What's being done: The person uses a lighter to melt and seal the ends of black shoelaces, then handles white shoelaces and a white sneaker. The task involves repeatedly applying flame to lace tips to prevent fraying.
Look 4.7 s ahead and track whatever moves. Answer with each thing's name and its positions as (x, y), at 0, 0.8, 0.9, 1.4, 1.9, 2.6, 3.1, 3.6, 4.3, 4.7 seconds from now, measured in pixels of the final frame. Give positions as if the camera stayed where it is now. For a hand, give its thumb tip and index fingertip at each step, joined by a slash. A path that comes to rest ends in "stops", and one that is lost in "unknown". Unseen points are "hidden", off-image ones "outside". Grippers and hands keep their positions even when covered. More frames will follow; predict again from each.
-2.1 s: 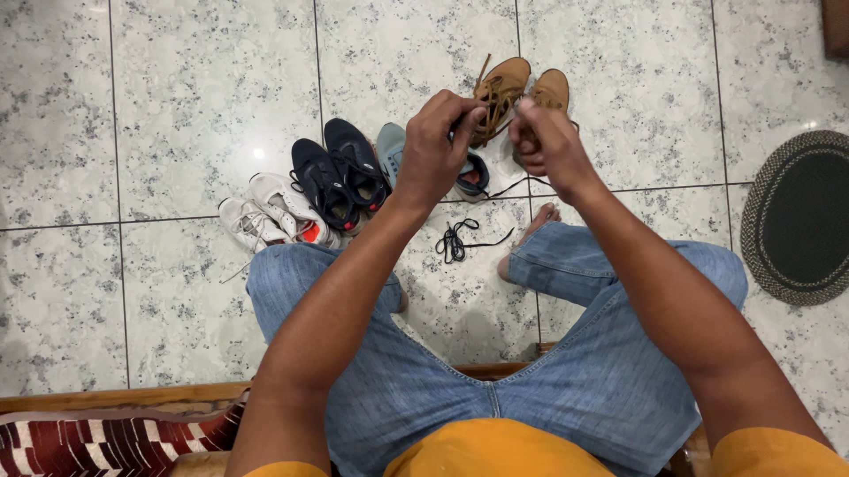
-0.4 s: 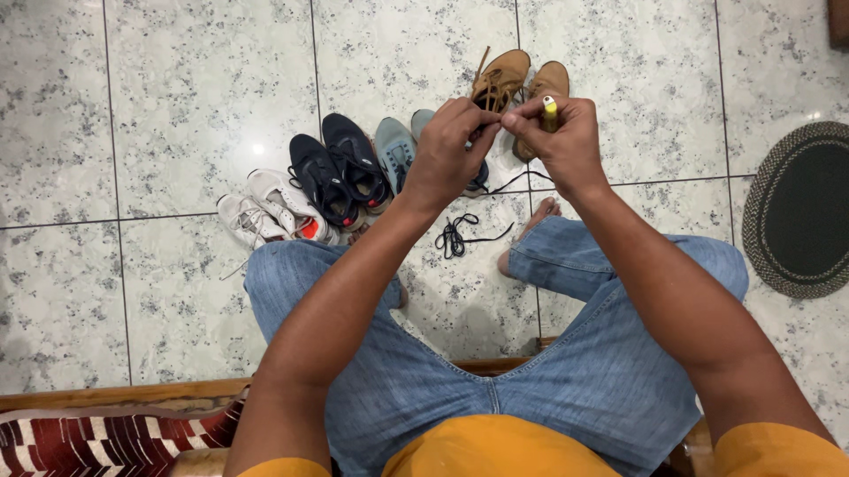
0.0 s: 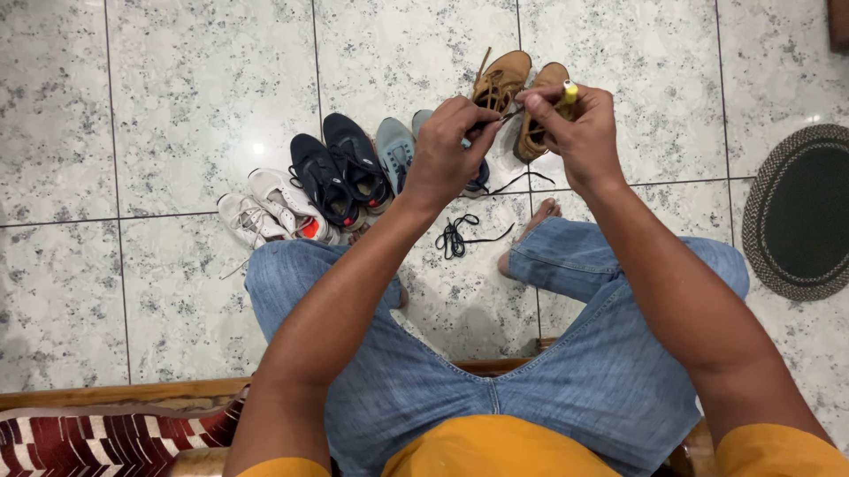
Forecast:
yellow lighter: (568, 97) (558, 111) (557, 111) (564, 99) (539, 107) (509, 117) (505, 120) (503, 122) (556, 101) (583, 93)
black shoelace: (508, 117) (506, 120) (507, 120) (513, 115) (487, 108) (485, 109) (490, 111) (490, 113) (501, 121) (506, 120)
left hand: (499, 126)/(496, 118) (502, 128)/(498, 118) (502, 129)/(498, 120) (502, 127)/(500, 120) (482, 108)/(480, 107) (481, 107)/(478, 109) (486, 114)/(480, 110) (484, 113)/(480, 111) (495, 122)/(492, 116) (496, 122)/(493, 116)
right hand: (527, 104)/(523, 104) (521, 114)/(521, 119) (520, 117)/(522, 122) (534, 103)/(532, 113) (512, 112)/(520, 139) (518, 123)/(518, 146) (510, 124)/(516, 150) (508, 125)/(516, 152) (512, 119)/(510, 110) (542, 93)/(535, 97)

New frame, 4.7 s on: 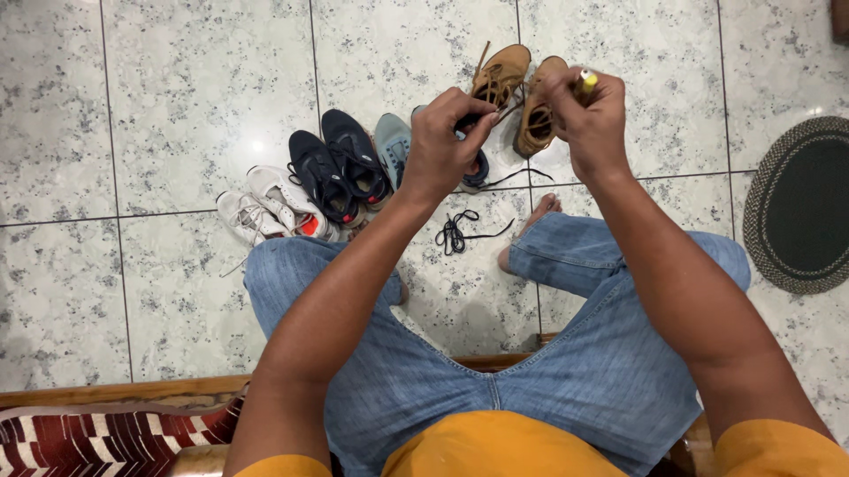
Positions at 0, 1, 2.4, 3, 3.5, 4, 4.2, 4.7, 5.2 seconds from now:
yellow lighter: (585, 85) (579, 88) (580, 111) (553, 130) (556, 127) (564, 125) (561, 124) (561, 130) (556, 133)
black shoelace: (507, 113) (509, 105) (511, 155) (491, 166) (495, 164) (501, 165) stops
left hand: (496, 114)/(493, 108) (502, 118)/(492, 89) (361, 62)/(381, 72) (483, 127)/(493, 118) (489, 126)/(496, 121) (497, 140)/(504, 106) (489, 129)/(496, 104) (479, 124)/(479, 87) (492, 129)/(492, 115)
right hand: (543, 84)/(536, 89) (527, 97)/(531, 98) (525, 120)/(526, 112) (501, 144)/(502, 136) (504, 140)/(503, 131) (511, 134)/(512, 131) (518, 127)/(516, 131) (506, 133)/(507, 129) (501, 136)/(502, 132)

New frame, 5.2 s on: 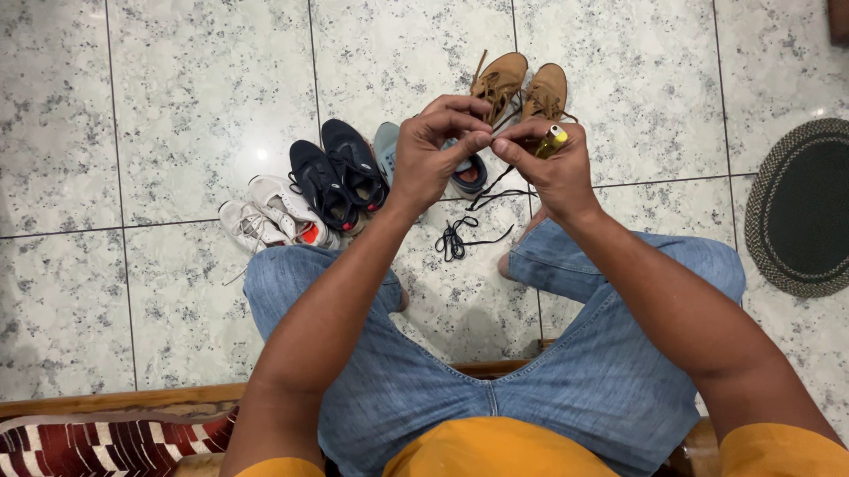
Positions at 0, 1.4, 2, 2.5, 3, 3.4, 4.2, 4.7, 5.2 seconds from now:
yellow lighter: (552, 140) (553, 139) (549, 141) (545, 144) (548, 142) (549, 141) (534, 142) (742, 194) outside
black shoelace: (501, 175) (501, 177) (501, 178) (499, 178) (500, 178) (499, 177) (479, 172) (503, 233) (511, 211)
left hand: (489, 137)/(489, 124) (489, 132)/(481, 130) (486, 127)/(485, 131) (477, 120)/(483, 133) (478, 121)/(479, 132) (479, 124)/(477, 136) (482, 128)/(473, 131) (494, 195)/(491, 177) (467, 242)/(466, 231)
right hand: (498, 145)/(499, 140) (498, 142)/(499, 139) (495, 146)/(497, 143) (492, 148)/(494, 147) (494, 146)/(497, 144) (496, 145)/(499, 144) (487, 150)/(487, 144) (711, 204)/(720, 201) outside

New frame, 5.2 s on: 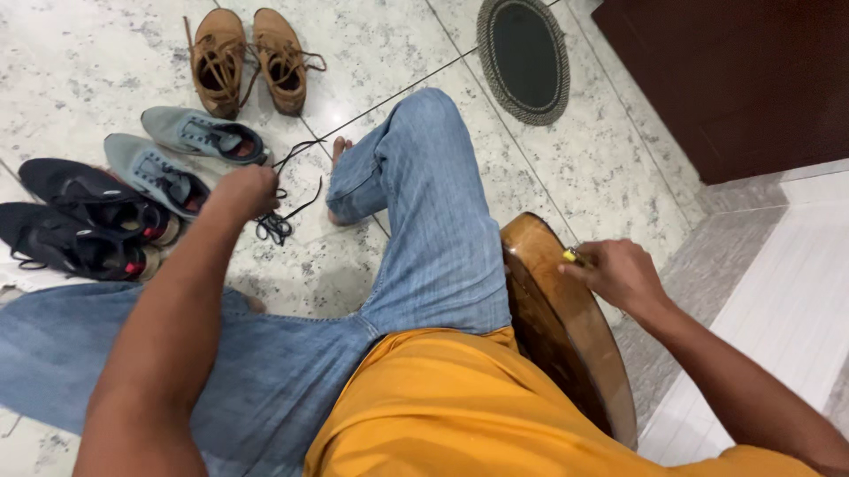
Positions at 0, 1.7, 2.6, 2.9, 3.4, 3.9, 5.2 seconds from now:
black shoelace: (292, 154) (206, 176) hidden hidden hidden hidden hidden
white sneaker: (26, 326) (26, 326) (131, 229) (156, 186) (119, 190) (129, 204) (127, 217)
white shoelace: (38, 327) (38, 327) (38, 327) (38, 327) (38, 327) (144, 202) (86, 120)
white sneaker: (77, 286) (77, 286) (176, 202) (209, 164) stops
navy sneaker: (66, 244) (66, 244) (203, 166) (236, 131) stops
navy sneaker: (96, 199) (96, 199) (230, 137) (267, 104) stops
light blue sneaker: (157, 175) (157, 175) (250, 127) (303, 103) stops
light blue sneaker: (203, 135) (203, 135) (282, 114) (341, 88) stops
tan boot: (218, 61) (218, 61) (267, 55) (302, 26) stops
tan boot: (280, 60) (280, 60) (324, 46) (352, 2) stops
right hand: (568, 273)/(580, 262) (238, 222)/(228, 215) (241, 205)/(239, 203) (246, 202)/(244, 198) (248, 199)/(251, 197) (156, 201)/(153, 194) (162, 84)/(162, 85)

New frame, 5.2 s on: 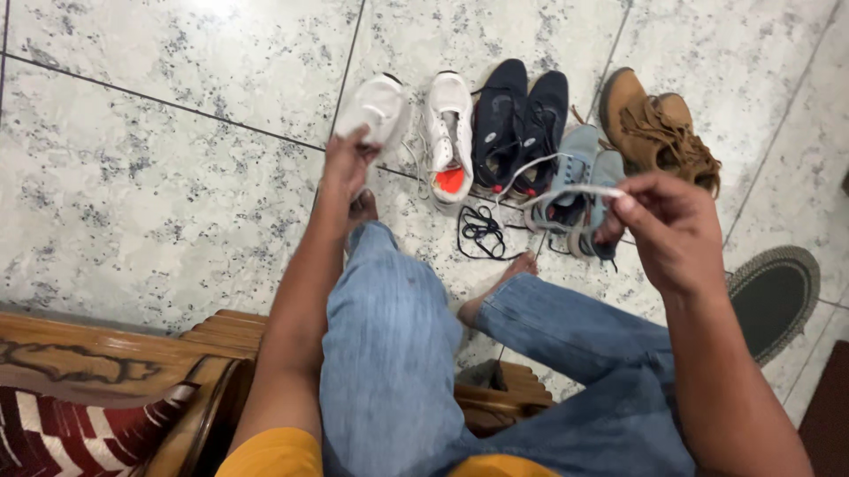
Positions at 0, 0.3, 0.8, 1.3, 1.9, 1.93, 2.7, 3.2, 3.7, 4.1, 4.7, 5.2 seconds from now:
white sneaker: (369, 122) (382, 105) outside outside outside (451, 454) (341, 125) (341, 136) stops
white shoelace: (564, 189) (658, 181) outside outside outside outside (559, 184) (521, 185) (634, 199) (723, 198) (541, 128) (529, 185)
left hand: (366, 130)/(363, 120) (338, 104)/(345, 92) (330, 265)/(338, 184) (531, 410)/(503, 364) (458, 267)/(438, 267) (422, 235)/(392, 228) (360, 117)/(355, 77) (451, 132)/(440, 126) (589, 193)/(570, 193) (557, 134)/(543, 155) outside outside
right hand: (624, 203)/(617, 195) (699, 204)/(694, 200) outside outside outside outside (593, 210)/(584, 205) (559, 222)/(565, 175) (669, 210)/(642, 219) (848, 241)/(815, 253) (782, 243)/(781, 236) (791, 245)/(787, 230)

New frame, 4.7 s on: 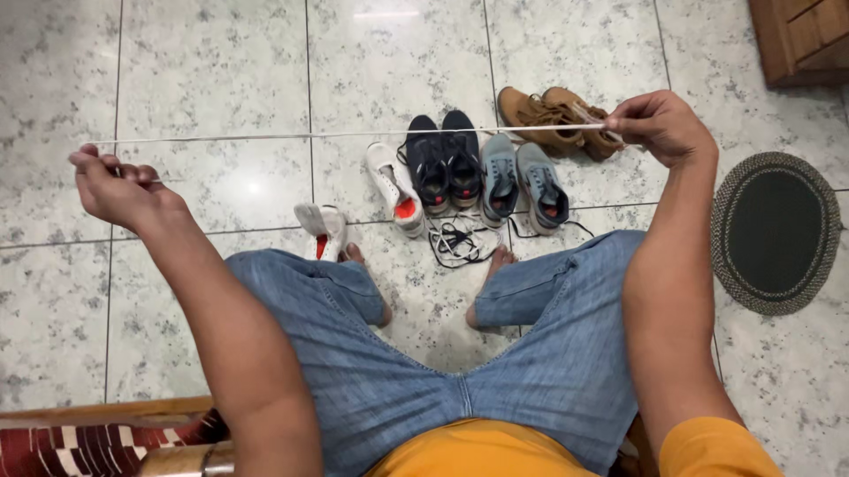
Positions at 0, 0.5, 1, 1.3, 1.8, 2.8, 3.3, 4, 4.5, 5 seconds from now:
white shoelace: (358, 133) (376, 166) (493, 150) (485, 128) (478, 132) (474, 137) (474, 140) (471, 150) (469, 149) (476, 145)
left hand: (73, 160)/(94, 154) (83, 168)/(92, 164) (490, 177)/(488, 148) (470, 152)/(476, 149) (463, 142)/(468, 137) (466, 141)/(469, 137) (468, 143)/(471, 139) (474, 154)/(470, 155) (466, 151)/(467, 154) (461, 149)/(464, 151)
right hand: (614, 125)/(613, 121) (604, 121)/(596, 114) (502, 125)/(496, 123) (507, 121)/(502, 106) (492, 126)/(496, 121) (484, 141)/(485, 123) (481, 144)/(481, 128) (474, 151)/(478, 142) (480, 158)/(473, 137) (491, 147)/(490, 137)

